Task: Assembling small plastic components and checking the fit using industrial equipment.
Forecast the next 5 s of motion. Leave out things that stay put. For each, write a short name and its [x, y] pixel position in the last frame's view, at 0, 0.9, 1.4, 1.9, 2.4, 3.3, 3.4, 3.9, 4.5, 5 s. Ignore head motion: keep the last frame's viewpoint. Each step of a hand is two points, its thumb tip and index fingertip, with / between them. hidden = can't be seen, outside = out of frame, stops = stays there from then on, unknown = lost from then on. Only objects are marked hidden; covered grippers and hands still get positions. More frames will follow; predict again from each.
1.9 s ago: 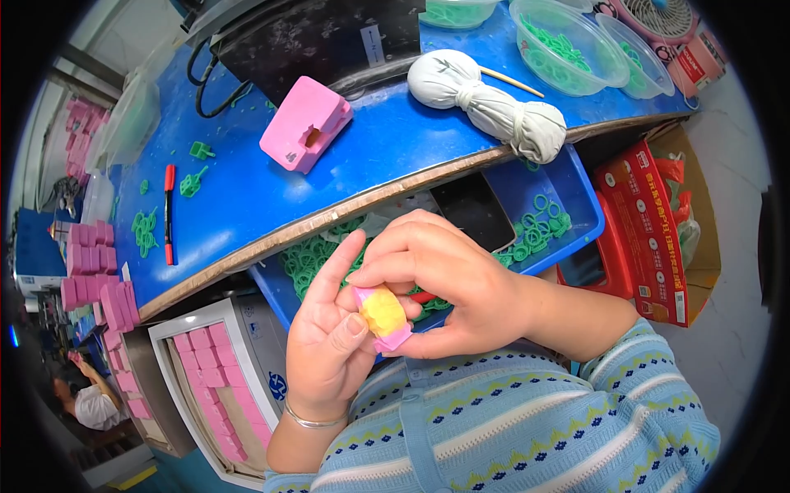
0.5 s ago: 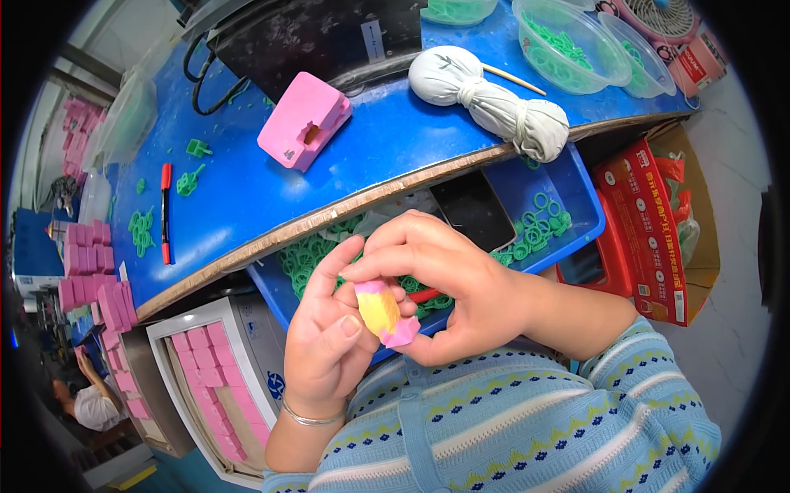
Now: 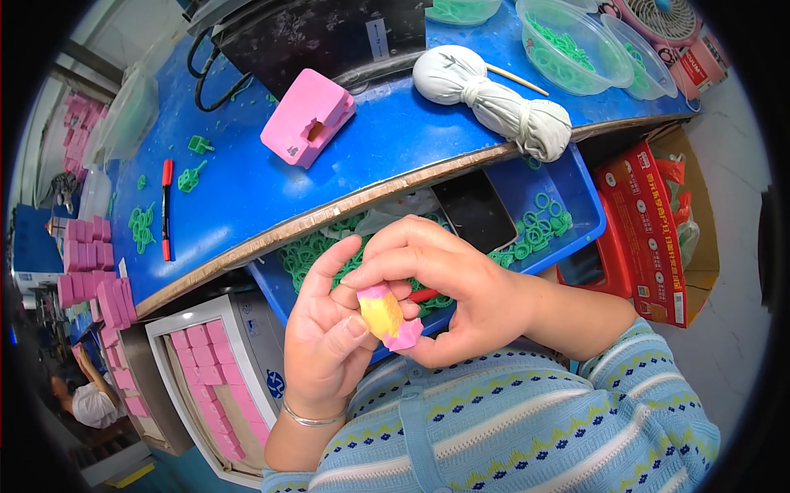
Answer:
pink rubber mold block: [309, 117] [309, 117] [309, 117] [309, 117] [309, 117] [278, 198] [278, 202] [289, 195] [273, 201] [280, 193]
small pink and yellow mold insert: [386, 316] [383, 313] [380, 321] [374, 314] [386, 306] [370, 146] [369, 140] [370, 118] stops
left hand: [354, 321]/[355, 238] [370, 333]/[334, 241] [356, 331]/[348, 287] [370, 325]/[345, 288] [356, 303]/[332, 274] [283, 215]/[252, 159] [284, 214]/[251, 165] [293, 214]/[277, 169] [314, 236]/[224, 162] [323, 248]/[229, 151]
right hand: [403, 337]/[353, 282] [397, 336]/[369, 279] [393, 343]/[376, 283] [393, 324]/[374, 282] [400, 324]/[379, 259] [383, 174]/[375, 119] [381, 168]/[374, 118] [368, 208]/[335, 172] [355, 271]/[353, 257] [448, 160]/[438, 103]

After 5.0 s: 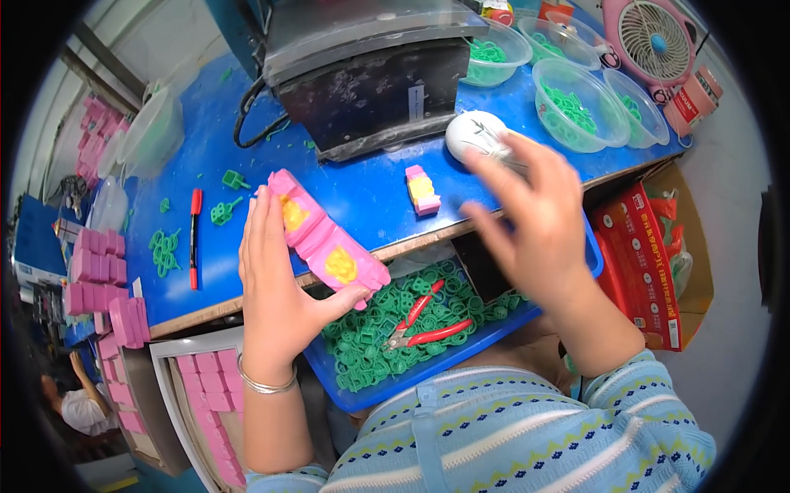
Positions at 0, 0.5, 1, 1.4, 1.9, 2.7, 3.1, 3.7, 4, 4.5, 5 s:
pink rubber mold block: [323, 238] [306, 231] [343, 279] [324, 259] [310, 229] [328, 252] [318, 237] [336, 259] [321, 222] [325, 219] [344, 231]
small pink and yellow mold insert: [422, 190] [422, 190] [422, 190] [422, 190] [422, 190] [422, 190] [422, 190] [422, 190] [422, 190] [422, 190] [434, 226]
white tied cloth powder pouch: [491, 148] [370, 271] [341, 224] [308, 218] [367, 278] [321, 208] [439, 206] [328, 232] [379, 293] [535, 160] [535, 160]
left hand: [354, 289]/[274, 193] [364, 276]/[256, 195] [366, 290]/[252, 201] [371, 294]/[235, 203] [368, 282]/[248, 202] [367, 290]/[246, 198] [364, 289]/[243, 198] [360, 291]/[242, 201] [351, 272]/[249, 201] [321, 241]/[307, 226] [344, 282]/[320, 244]
right hand: [472, 217]/[469, 169] [412, 298]/[361, 278] [372, 278]/[312, 251] [341, 254]/[296, 233] [401, 306]/[360, 285] [335, 194]/[330, 174] [511, 209]/[484, 188] [344, 233]/[365, 213] [418, 293]/[430, 280] [463, 215]/[458, 161] [427, 259]/[423, 160]

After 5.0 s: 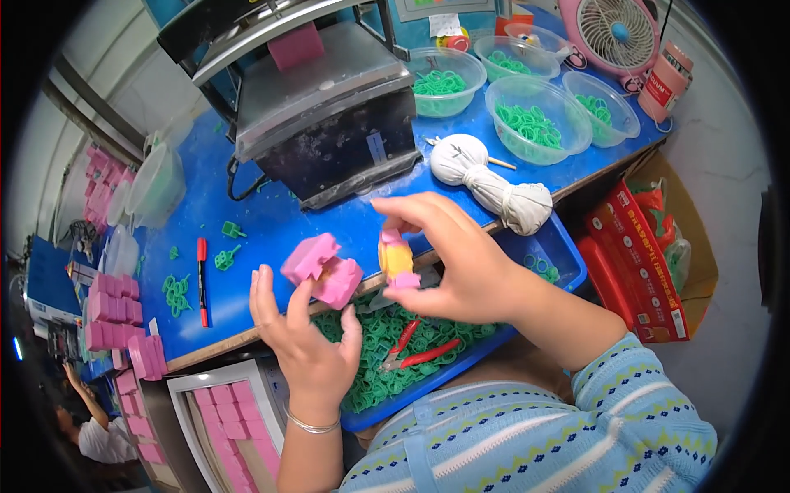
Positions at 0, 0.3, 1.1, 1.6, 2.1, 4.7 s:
pink rubber mold block: [321, 270] [334, 259] [360, 252] [360, 252] [336, 259] [337, 241]
small pink and yellow mold insert: [396, 259] [398, 299] [388, 375] [444, 256] [434, 254] [354, 247]
left hand: [332, 313]/[303, 283] [361, 322]/[342, 275] [389, 373]/[400, 345] [344, 285]/[349, 214] [358, 282]/[300, 234] [365, 270]/[317, 212]
right hand: [398, 288]/[378, 203] [402, 325]/[376, 245] [396, 392]/[358, 332] [436, 285]/[445, 214] [454, 268]/[412, 229] [383, 268]/[378, 250]

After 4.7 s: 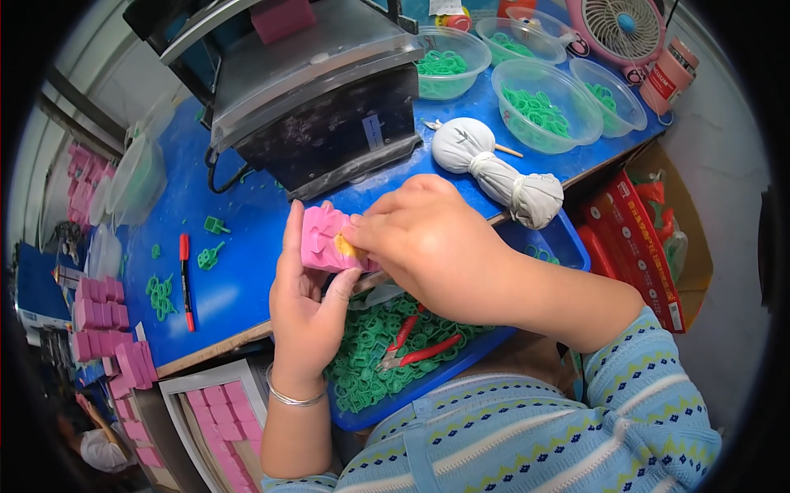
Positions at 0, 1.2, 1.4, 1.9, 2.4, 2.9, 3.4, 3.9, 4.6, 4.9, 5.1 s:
pink rubber mold block: [331, 240] [401, 356] [407, 364] [413, 361] [403, 350] [410, 348] [400, 342] [400, 347] [411, 342] [408, 356] [419, 341]
small pink and yellow mold insert: [349, 245] [399, 348] hidden hidden hidden hidden hidden hidden hidden hidden hidden
left hand: [361, 269]/[306, 205] [428, 365]/[372, 287] [423, 361]/[389, 320] [432, 367]/[384, 317] [428, 361]/[375, 327] [410, 354]/[385, 313] [409, 349]/[370, 319] [410, 359]/[376, 325] [397, 356]/[365, 329] [402, 373]/[368, 319] [438, 377]/[387, 309]
right hand: [382, 267]/[376, 247] [422, 337]/[401, 305] [441, 350]/[404, 321] [428, 383]/[403, 320] [429, 361]/[430, 347] [419, 372]/[408, 312] [407, 364]/[419, 320] [407, 373]/[409, 316] [405, 366]/[414, 314] [411, 379]/[404, 329] [424, 311]/[383, 305]

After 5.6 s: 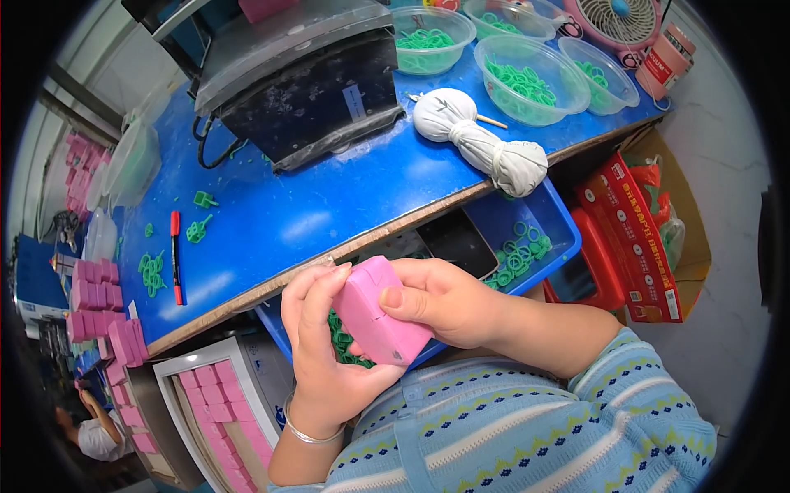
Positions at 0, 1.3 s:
pink rubber mold block: [380, 313] [354, 289]
left hand: [402, 341]/[347, 271] [353, 319]/[335, 262]
right hand: [381, 293]/[340, 297] [391, 308]/[363, 273]

